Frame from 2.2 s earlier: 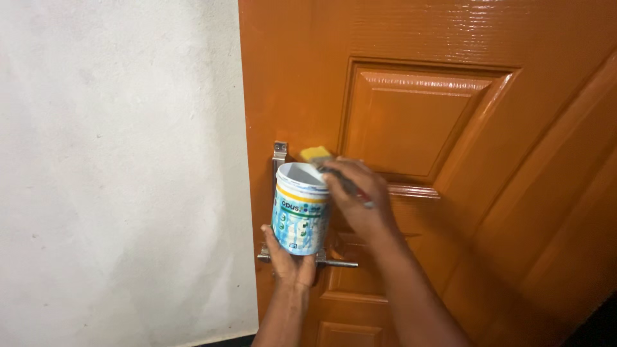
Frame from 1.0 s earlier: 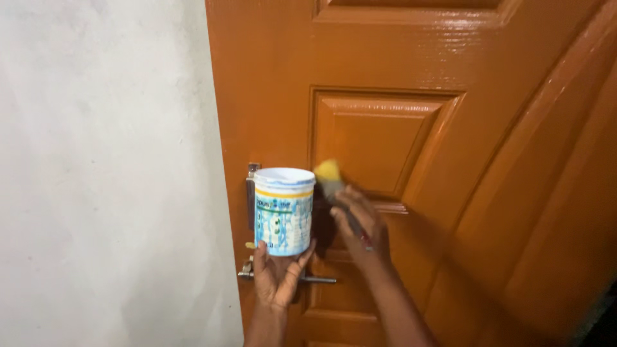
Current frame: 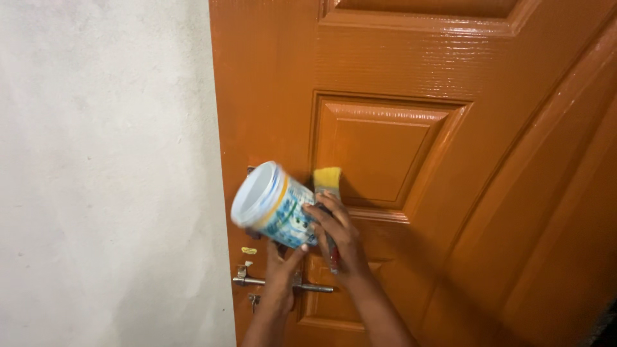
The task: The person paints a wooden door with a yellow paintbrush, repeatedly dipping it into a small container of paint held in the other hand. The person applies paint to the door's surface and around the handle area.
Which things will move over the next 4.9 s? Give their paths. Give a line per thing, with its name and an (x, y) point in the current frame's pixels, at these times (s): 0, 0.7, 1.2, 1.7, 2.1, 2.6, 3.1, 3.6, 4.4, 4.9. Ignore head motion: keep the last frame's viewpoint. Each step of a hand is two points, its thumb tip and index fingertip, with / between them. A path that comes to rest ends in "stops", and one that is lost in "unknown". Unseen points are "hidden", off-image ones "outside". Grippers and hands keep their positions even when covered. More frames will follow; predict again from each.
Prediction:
small white and blue paint container: (277, 205) (282, 215) (291, 193) (282, 193) (284, 192) (286, 190) (313, 228) (330, 261) (320, 263) (328, 268)
paintbrush with yellow bristles: (330, 214) (335, 227) (331, 232) (330, 231) (344, 198) (335, 208) (387, 221) (347, 236) (369, 255) (373, 252)
left hand: (308, 246)/(280, 227) (291, 237)/(256, 187) (310, 210)/(253, 166) (306, 206)/(240, 160) (306, 200)/(244, 155) (307, 201)/(248, 158) (331, 258)/(273, 209) (343, 298)/(293, 241) (336, 299)/(282, 241) (342, 308)/(290, 249)
right hand: (314, 226)/(308, 207) (323, 220)/(325, 200) (318, 224)/(314, 212) (322, 231)/(321, 216) (334, 203)/(336, 185) (328, 215)/(320, 198) (377, 222)/(374, 208) (334, 236)/(332, 233) (355, 253)/(351, 251) (358, 246)/(356, 240)

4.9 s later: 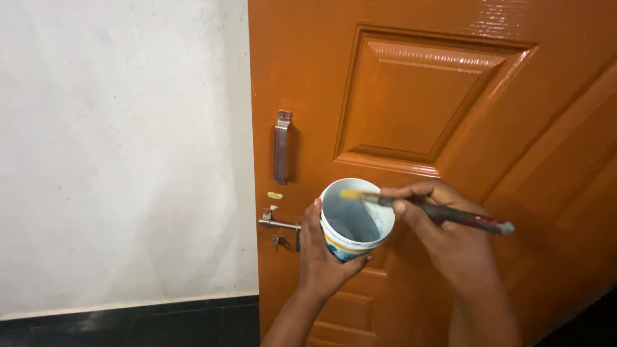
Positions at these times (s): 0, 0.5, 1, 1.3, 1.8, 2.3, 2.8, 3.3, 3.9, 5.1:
small white and blue paint container: (355, 220) (360, 226) (351, 220) (356, 223) (349, 217) (352, 211) (364, 217) (372, 207) (371, 219) (382, 226)
paintbrush with yellow bristles: (415, 207) (415, 204) (425, 198) (399, 219) (395, 202) (393, 192) (422, 195) (445, 183) (429, 205) (472, 215)
left hand: (367, 257)/(316, 200) (370, 264)/(320, 203) (367, 254)/(311, 200) (368, 262)/(320, 204) (361, 255)/(315, 196) (365, 247)/(316, 191) (377, 255)/(325, 197) (386, 245)/(333, 186) (385, 256)/(333, 200) (393, 260)/(347, 208)
right hand: (399, 202)/(396, 194) (398, 198)/(401, 194) (416, 187)/(411, 189) (385, 202)/(384, 209) (392, 182)/(390, 186) (386, 198)/(387, 191) (420, 202)/(418, 191) (444, 187)/(446, 177) (424, 209)/(426, 199) (461, 215)/(470, 207)

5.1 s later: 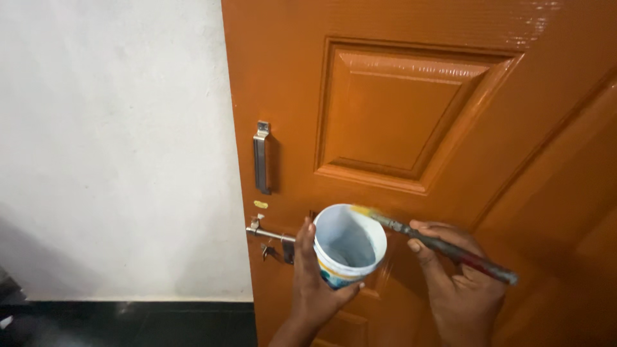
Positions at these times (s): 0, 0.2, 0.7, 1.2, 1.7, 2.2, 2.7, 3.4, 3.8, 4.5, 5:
small white and blue paint container: (347, 245) (337, 236) (333, 249) (314, 229) (285, 195) (293, 187) (295, 181) (297, 181) (295, 179) (287, 189) (281, 194)
paintbrush with yellow bristles: (424, 240) (410, 238) (404, 250) (386, 229) (346, 166) (325, 172) (303, 173) (309, 155) (304, 153) (292, 169) (285, 176)
left hand: (360, 281)/(309, 225) (354, 274)/(291, 219) (354, 284)/(286, 233) (337, 259)/(272, 215) (305, 224)/(246, 177) (310, 212)/(262, 161) (317, 201)/(266, 156) (319, 203)/(270, 149) (316, 203)/(266, 149) (314, 207)/(262, 162) (308, 213)/(247, 169)
right hand: (414, 240)/(422, 231) (403, 243)/(418, 243) (399, 253)/(406, 242) (383, 235)/(388, 228) (342, 177)/(344, 165) (324, 182)/(323, 170) (306, 182)/(303, 170) (308, 165)/(305, 152) (302, 167)/(299, 153) (293, 178)/(286, 163) (284, 185)/(278, 171)

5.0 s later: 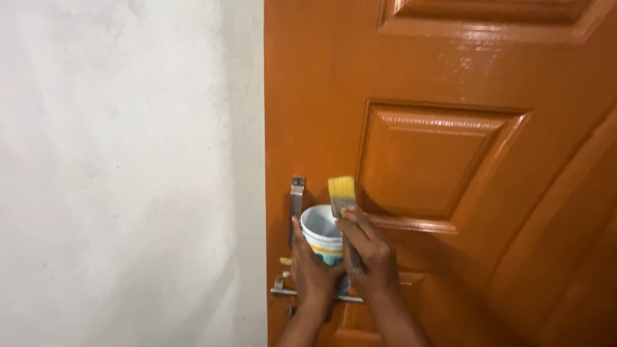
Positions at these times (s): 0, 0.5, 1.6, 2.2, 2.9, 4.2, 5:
small white and blue paint container: (326, 241) (322, 241) (313, 242) (313, 246) (316, 241) (293, 253) (267, 243)
paintbrush with yellow bristles: (347, 222) (333, 231) (324, 221) (324, 218) (322, 229) (321, 227) (287, 210)
left hand: (354, 258)/(290, 218) (340, 244)/(285, 218) (335, 242)/(302, 216) (337, 254)/(290, 223) (334, 248)/(290, 221) (312, 274)/(263, 229) (288, 256)/(236, 220)
right hand: (346, 231)/(340, 218) (328, 236)/(324, 225) (322, 228)/(318, 216) (324, 228)/(317, 215) (323, 237)/(316, 227) (323, 236)/(317, 224) (286, 227)/(279, 211)

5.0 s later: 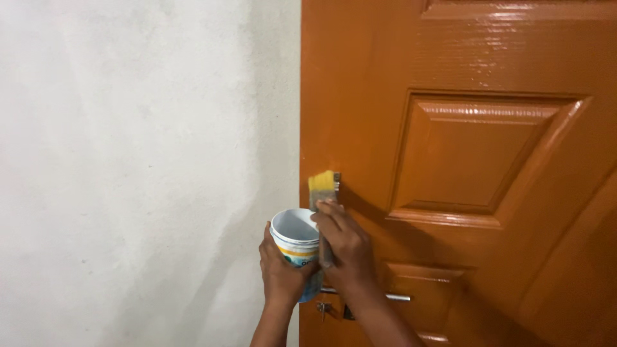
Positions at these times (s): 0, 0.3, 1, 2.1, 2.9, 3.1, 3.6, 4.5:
small white and blue paint container: (298, 248) (300, 253) (300, 260) (322, 274) (349, 299) (344, 306) (346, 302) (328, 322)
paintbrush with yellow bristles: (324, 214) (321, 205) (315, 232) (355, 231) (401, 277) (384, 271) (379, 260) (356, 284)
left hand: (321, 263)/(266, 223) (322, 269)/(269, 229) (323, 273)/(272, 232) (343, 295)/(290, 244) (368, 319)/(308, 266) (367, 324)/(318, 273) (364, 325)/(311, 270) outside/(298, 291)
right hand: (323, 232)/(315, 214) (321, 219)/(314, 202) (315, 242)/(309, 226) (355, 241)/(350, 227) (402, 294)/(394, 275) (391, 286)/(382, 272) (378, 271)/(376, 260) (355, 292)/(351, 285)

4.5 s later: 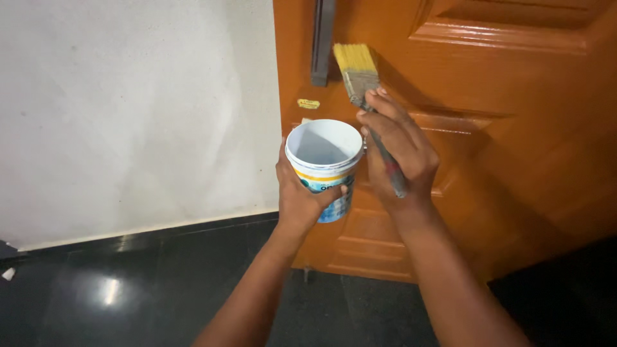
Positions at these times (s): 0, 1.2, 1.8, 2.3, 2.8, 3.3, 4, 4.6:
small white and blue paint container: (324, 167) (327, 173) (324, 165) (324, 166) (326, 170) (337, 167) (353, 159) (375, 157)
paintbrush with yellow bristles: (370, 114) (370, 126) (370, 129) (360, 127) (375, 122) (375, 136) (394, 147) (438, 116)
left hand: (345, 191)/(286, 136) (345, 195)/(291, 144) (342, 189)/(283, 139) (345, 188)/(284, 137) (343, 188)/(282, 138) (359, 185)/(301, 131) (375, 168)/(316, 119) (401, 169)/(334, 122)
right hand: (366, 125)/(364, 115) (367, 138)/(364, 130) (370, 147)/(363, 136) (359, 146)/(352, 134) (370, 137)/(365, 124) (373, 150)/(365, 137) (392, 159)/(383, 142) (436, 127)/(429, 114)

